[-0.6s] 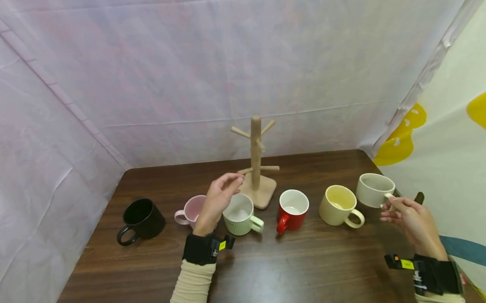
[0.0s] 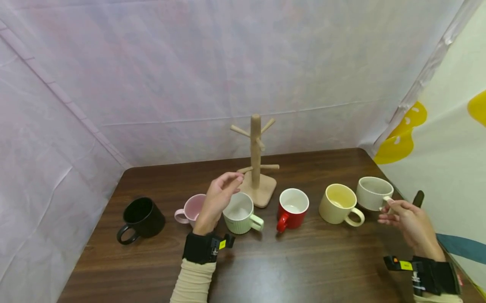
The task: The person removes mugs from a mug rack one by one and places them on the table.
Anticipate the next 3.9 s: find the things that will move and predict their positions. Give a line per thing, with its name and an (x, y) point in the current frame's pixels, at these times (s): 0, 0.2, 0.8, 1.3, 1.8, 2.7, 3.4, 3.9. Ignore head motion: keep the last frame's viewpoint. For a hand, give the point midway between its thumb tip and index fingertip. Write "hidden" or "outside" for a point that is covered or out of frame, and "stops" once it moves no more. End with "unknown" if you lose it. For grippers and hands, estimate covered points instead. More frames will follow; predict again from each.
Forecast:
off-white mug: (374, 194) (373, 195) (374, 199) (375, 200) stops
right hand: (381, 202) (381, 203) (380, 206) (381, 211) (383, 214) stops

